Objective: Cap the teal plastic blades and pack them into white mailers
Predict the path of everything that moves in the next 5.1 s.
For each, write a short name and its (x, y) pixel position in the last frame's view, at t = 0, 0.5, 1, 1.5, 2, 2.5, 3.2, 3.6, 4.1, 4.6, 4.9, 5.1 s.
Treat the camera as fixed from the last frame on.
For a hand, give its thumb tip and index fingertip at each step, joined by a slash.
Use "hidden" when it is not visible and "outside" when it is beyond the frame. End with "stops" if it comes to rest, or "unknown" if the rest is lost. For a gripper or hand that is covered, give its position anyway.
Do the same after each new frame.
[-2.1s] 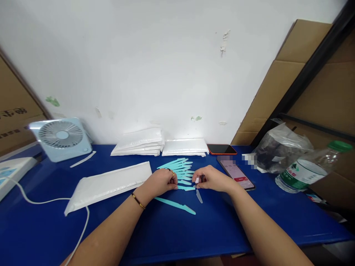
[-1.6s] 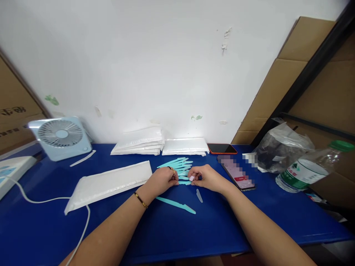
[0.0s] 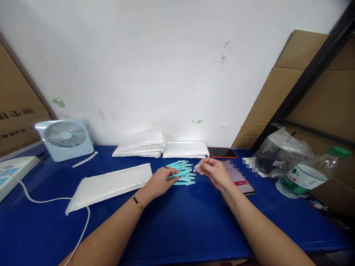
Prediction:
white padded mailer: (110, 186) (110, 186) (110, 186) (110, 186) (110, 186) (110, 186) (110, 186) (108, 189) (150, 199) (152, 175) (156, 181) (157, 180)
bunch of teal plastic blades: (181, 170) (181, 170) (184, 176) (185, 187) (188, 190) (192, 194) (202, 218) (200, 217) (212, 195) (214, 184) (217, 183) (207, 186)
left hand: (179, 177)/(179, 178) (180, 178)/(180, 179) (181, 183)/(180, 165) (180, 189)/(179, 182) (195, 182)/(196, 180) (189, 187)/(188, 186) (188, 195)/(185, 196) (168, 188)/(167, 165) (154, 244)/(154, 217) (151, 188)/(156, 179) (163, 216)/(167, 175) (162, 201)/(171, 169)
right hand: (200, 163)/(200, 164) (193, 169)/(194, 171) (189, 191)/(187, 163) (188, 192)/(186, 181) (179, 176)/(177, 177) (197, 208)/(191, 198) (190, 226)/(193, 221) (188, 220)/(199, 224) (201, 201)/(212, 203) (212, 192)/(220, 197) (216, 190)/(223, 195) (215, 191)/(217, 192)

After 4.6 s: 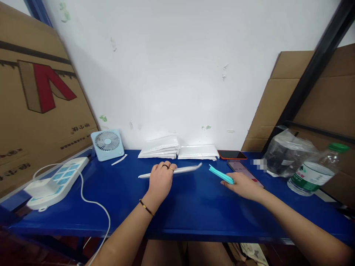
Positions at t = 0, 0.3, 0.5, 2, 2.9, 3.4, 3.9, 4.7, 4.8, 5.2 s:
white padded mailer: (171, 171) (175, 176) (175, 177) hidden (183, 186) (179, 183) (177, 180) (199, 147) stops
bunch of teal plastic blades: (223, 176) (226, 176) (217, 179) (205, 186) hidden hidden hidden hidden hidden hidden
left hand: (172, 177)/(176, 171) (183, 200)/(184, 170) (181, 190)/(187, 166) unknown
right hand: (222, 183)/(229, 187) (226, 182)/(232, 186) (225, 183)/(226, 185) (222, 168)/(214, 166) (222, 194)/(208, 186) (201, 194)/(199, 192) (195, 200)/(184, 188) (215, 143)/(215, 146) (211, 143)/(212, 145) (175, 136)/(178, 140)

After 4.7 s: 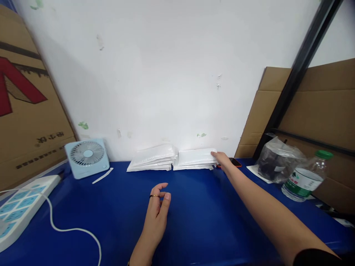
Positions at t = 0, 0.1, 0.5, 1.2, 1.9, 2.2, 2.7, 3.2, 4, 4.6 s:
white padded mailer: (153, 153) (153, 153) (153, 152) (160, 189) (174, 187) (172, 188) (169, 185) (171, 188) (172, 188) (169, 183)
left hand: (168, 194)/(167, 185) (169, 195)/(168, 186) (170, 195)/(169, 187) (162, 185)/(173, 181) (173, 179)/(182, 180) (170, 179)/(179, 181) (168, 177)/(176, 178) (167, 177)/(174, 176) (163, 176)/(169, 169) (159, 175)/(166, 169)
right hand: (213, 151)/(212, 154) (208, 151)/(208, 153) (171, 145)/(174, 149) (187, 222)/(177, 213) (200, 206)/(196, 208) (199, 209)/(195, 212) (197, 208)/(190, 203) (199, 210)/(192, 210) (201, 213)/(193, 211) (198, 220)/(188, 198)

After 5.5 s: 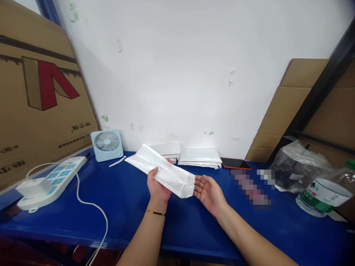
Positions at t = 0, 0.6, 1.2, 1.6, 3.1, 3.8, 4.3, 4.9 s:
white padded mailer: (163, 171) (181, 153) (149, 148) (159, 157) (162, 178) (160, 191) (159, 190) (159, 188)
bunch of teal plastic blades: hidden (198, 192) (205, 179) (199, 187) (206, 183) (203, 187) stops
left hand: (159, 168)/(167, 160) (196, 166)/(193, 153) (162, 153)/(163, 144) (165, 159)/(168, 152) (157, 170)/(161, 166) (157, 220)/(158, 212) (153, 216)/(152, 222) (154, 213)/(161, 211)
right hand: (200, 178)/(194, 179) (198, 176)/(194, 176) (216, 168)/(219, 176) (207, 171)/(209, 176) (195, 197)/(188, 188) (176, 219)/(173, 215) (173, 209)/(173, 208) (170, 210)/(164, 213)

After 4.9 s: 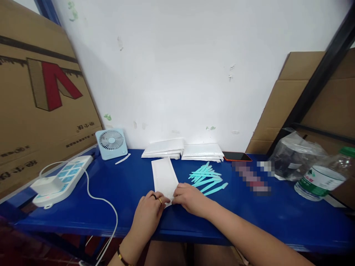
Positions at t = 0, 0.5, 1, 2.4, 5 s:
white padded mailer: (165, 181) (166, 181) (162, 187) (147, 177) (147, 177)
bunch of teal plastic blades: (207, 179) (207, 179) (207, 179) (213, 176) (206, 191)
left hand: (163, 203)/(169, 201) (155, 213)/(165, 205) (164, 191)/(173, 184) (216, 189)/(209, 169) unknown
right hand: (178, 200)/(172, 203) (185, 204)/(178, 204) (180, 202)/(178, 205) (225, 192)/(214, 171) (215, 168)/(212, 167)

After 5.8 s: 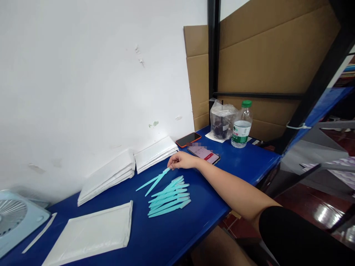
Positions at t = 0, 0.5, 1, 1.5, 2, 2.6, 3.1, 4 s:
teal plastic blade: (158, 182) (151, 181) (128, 191) stops
teal plastic blade: hidden hidden (166, 186) (162, 179) (161, 182) (161, 182) (161, 182) hidden
right hand: (171, 169)/(169, 168) (171, 168)/(171, 168) (177, 183)/(179, 179) (173, 174)/(176, 172) (172, 184)/(175, 181) (182, 189)/(183, 185) (178, 183)/(179, 179) (176, 186)/(177, 185)

